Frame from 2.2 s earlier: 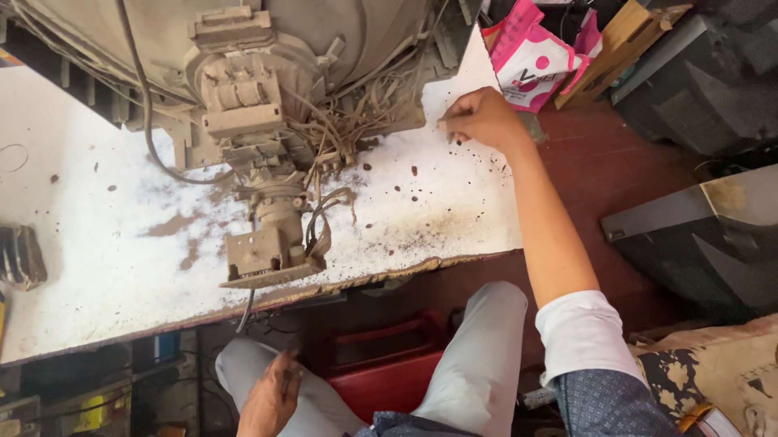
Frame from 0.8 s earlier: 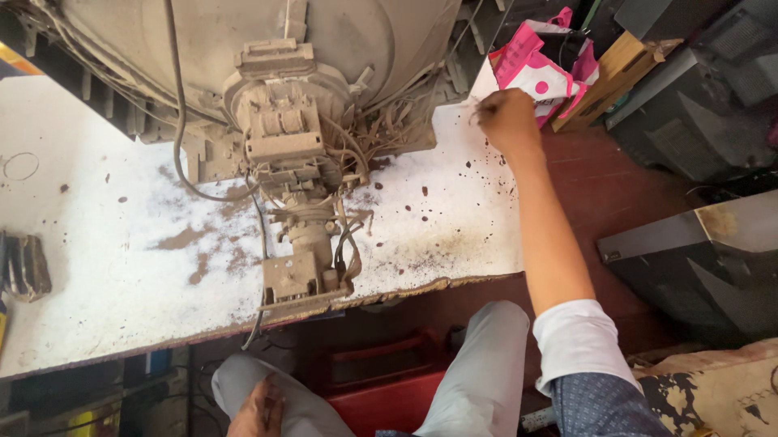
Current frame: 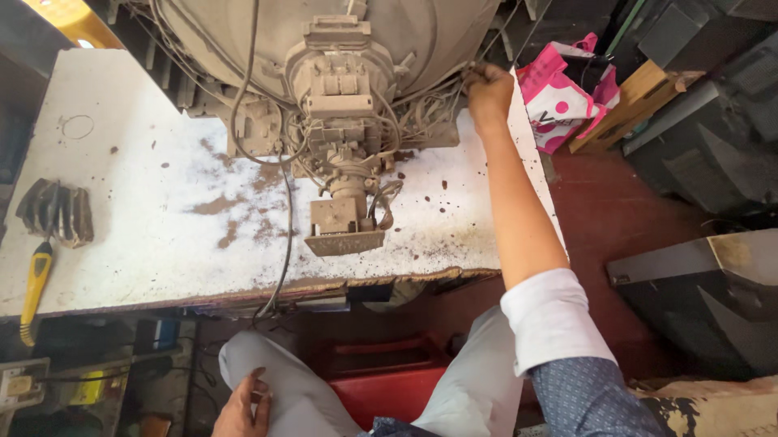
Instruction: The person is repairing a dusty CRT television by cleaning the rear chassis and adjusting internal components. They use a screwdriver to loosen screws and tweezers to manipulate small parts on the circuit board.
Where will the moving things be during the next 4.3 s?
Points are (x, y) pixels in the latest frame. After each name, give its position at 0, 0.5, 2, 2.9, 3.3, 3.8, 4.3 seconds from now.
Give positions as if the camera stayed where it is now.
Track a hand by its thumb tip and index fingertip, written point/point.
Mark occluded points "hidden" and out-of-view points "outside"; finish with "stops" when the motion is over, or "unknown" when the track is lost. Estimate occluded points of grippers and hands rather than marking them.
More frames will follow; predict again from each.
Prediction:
small dusty electronic component: hidden (498, 90) (521, 94) (517, 108) (493, 115) (473, 145) (284, 227)
right hand: (466, 66)/(462, 59) (506, 80)/(501, 77) (528, 92)/(532, 86) (523, 95)/(523, 96) (517, 115)/(505, 112) (493, 150)/(483, 141) (281, 236)/(276, 237)

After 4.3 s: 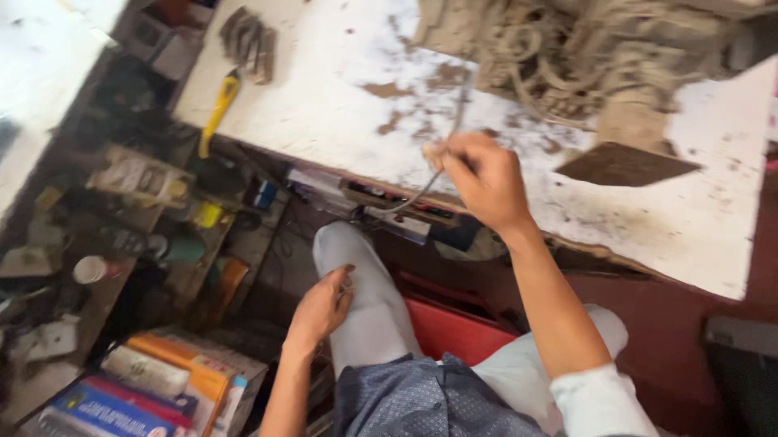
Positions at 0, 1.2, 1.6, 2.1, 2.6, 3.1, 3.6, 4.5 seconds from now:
small dusty electronic component: (433, 153) (385, 86) stops
dark power cord: (450, 146) (450, 146) (441, 121) (413, 123) (402, 143) stops
dusty TV circuit board with wires: (565, 79) (565, 79) (565, 79) (559, 75) (561, 76) (544, 75) (554, 81) (558, 80)
left hand: (349, 295)/(350, 268) (480, 187)/(477, 168) (436, 143)/(419, 122) (423, 125)/(412, 120) (488, 112)/(485, 107) (487, 73)/(482, 92) (483, 75)/(474, 90) (481, 78)/(475, 99)
right hand: (449, 158)/(441, 158) (600, 139)/(601, 132) (596, 116)/(615, 101) (597, 101)/(589, 117) (602, 105)/(596, 110) (594, 102)/(584, 114) (625, 107)/(602, 126) (658, 79)/(651, 85)

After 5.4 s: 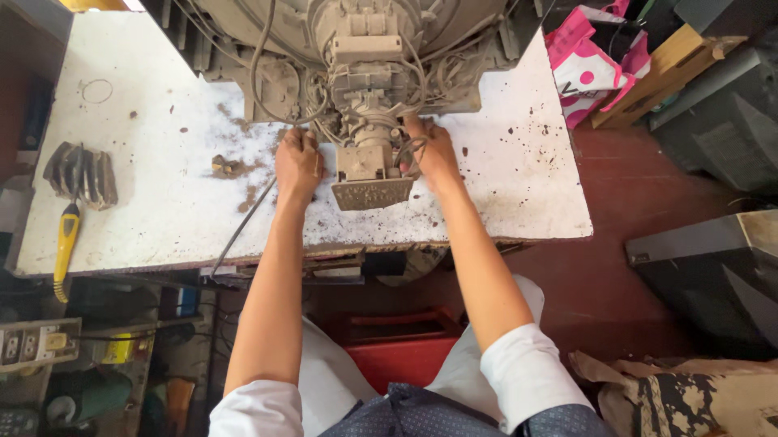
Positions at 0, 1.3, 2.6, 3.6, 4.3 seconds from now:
dusty TV circuit board with wires: (362, 119) (361, 121) (358, 134) (365, 135) (354, 130)
left hand: (309, 129)/(315, 146) (308, 152)/(309, 166) (313, 148)/(306, 168) (309, 154)/(308, 167) (315, 162)/(311, 162)
right hand: (410, 112)/(407, 134) (413, 139)/(404, 146) (430, 123)/(427, 116) (433, 147)/(432, 164) (432, 159)/(442, 182)

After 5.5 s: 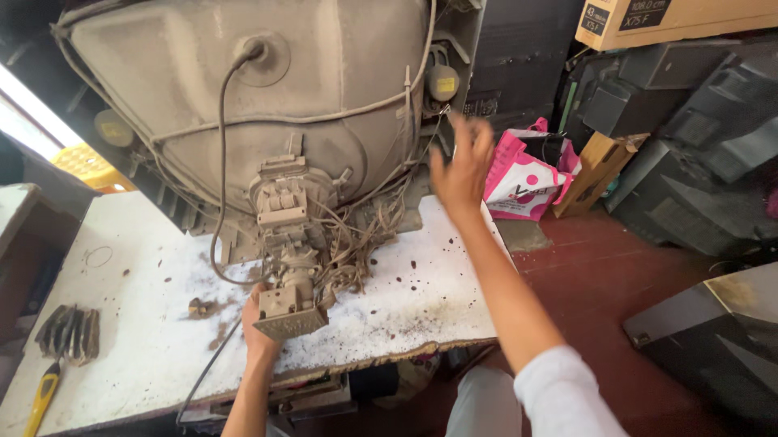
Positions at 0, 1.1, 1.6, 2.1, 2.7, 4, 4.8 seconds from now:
left hand: (281, 295)/(276, 298) (274, 288)/(274, 297) (276, 282)/(278, 297) (277, 282)/(276, 300) (277, 283)/(277, 294) (281, 281)/(282, 293) (283, 279)/(283, 289)
right hand: (436, 155)/(456, 122) (436, 151)/(438, 157) (439, 157)/(435, 163) (422, 172)/(420, 174) (393, 232)/(397, 235) (381, 228)/(393, 230) (384, 232)/(395, 231)

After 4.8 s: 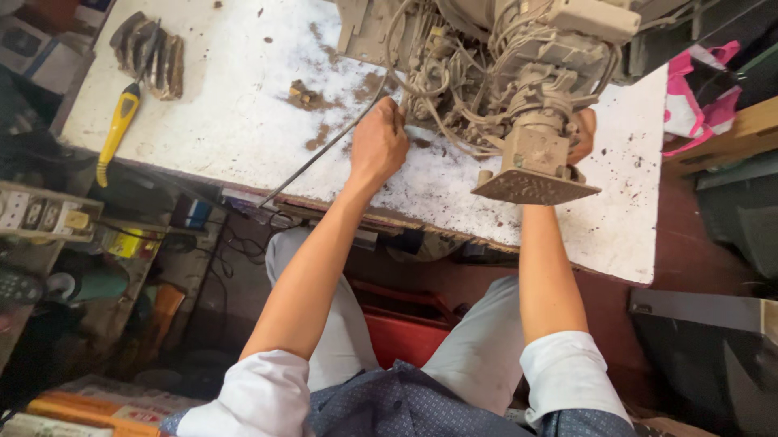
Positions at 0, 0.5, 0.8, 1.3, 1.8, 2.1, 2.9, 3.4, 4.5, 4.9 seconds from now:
dusty TV circuit board with wires: (468, 100) (472, 98) (474, 103) (478, 99) (479, 98) (482, 96) (479, 97) (477, 98) (483, 108) (483, 103)
left hand: (400, 109)/(393, 121) (398, 109)/(393, 121) (398, 107)/(392, 119) (397, 108)/(390, 122) (399, 107)/(392, 118) (399, 108)/(393, 118) (399, 110)/(393, 119) (400, 107)/(396, 116) (535, 116)/(534, 112) (544, 127)/(547, 125)
right hand: (541, 109)/(552, 114) (564, 113)/(561, 108) (562, 125)/(567, 122) (553, 115)/(556, 113) (557, 116)/(560, 112) (558, 117)/(561, 110) (558, 112)/(557, 107) (558, 112)/(555, 106) (562, 106)/(561, 99) (582, 104)/(588, 100)

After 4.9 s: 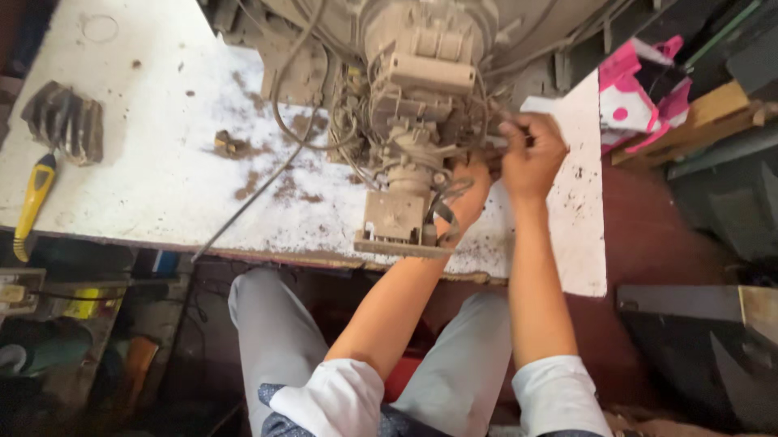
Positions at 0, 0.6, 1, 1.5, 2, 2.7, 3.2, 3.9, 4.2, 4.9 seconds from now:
left hand: (483, 147)/(488, 144) (475, 140)/(477, 135) (483, 165)/(491, 168) (314, 156)/(316, 157) (325, 164)/(323, 172) (459, 256)/(466, 243) (481, 114)/(482, 111) (489, 116)/(498, 102) (490, 105)/(489, 101) (484, 216)/(476, 212)
right hand: (507, 125)/(513, 121) (484, 123)/(491, 133) (507, 146)/(530, 131) (469, 151)/(467, 150) (511, 117)/(503, 97) (530, 111)/(536, 108) (532, 109)/(539, 108) (525, 111)/(531, 110) (522, 114)/(528, 107) (558, 102)/(553, 116)

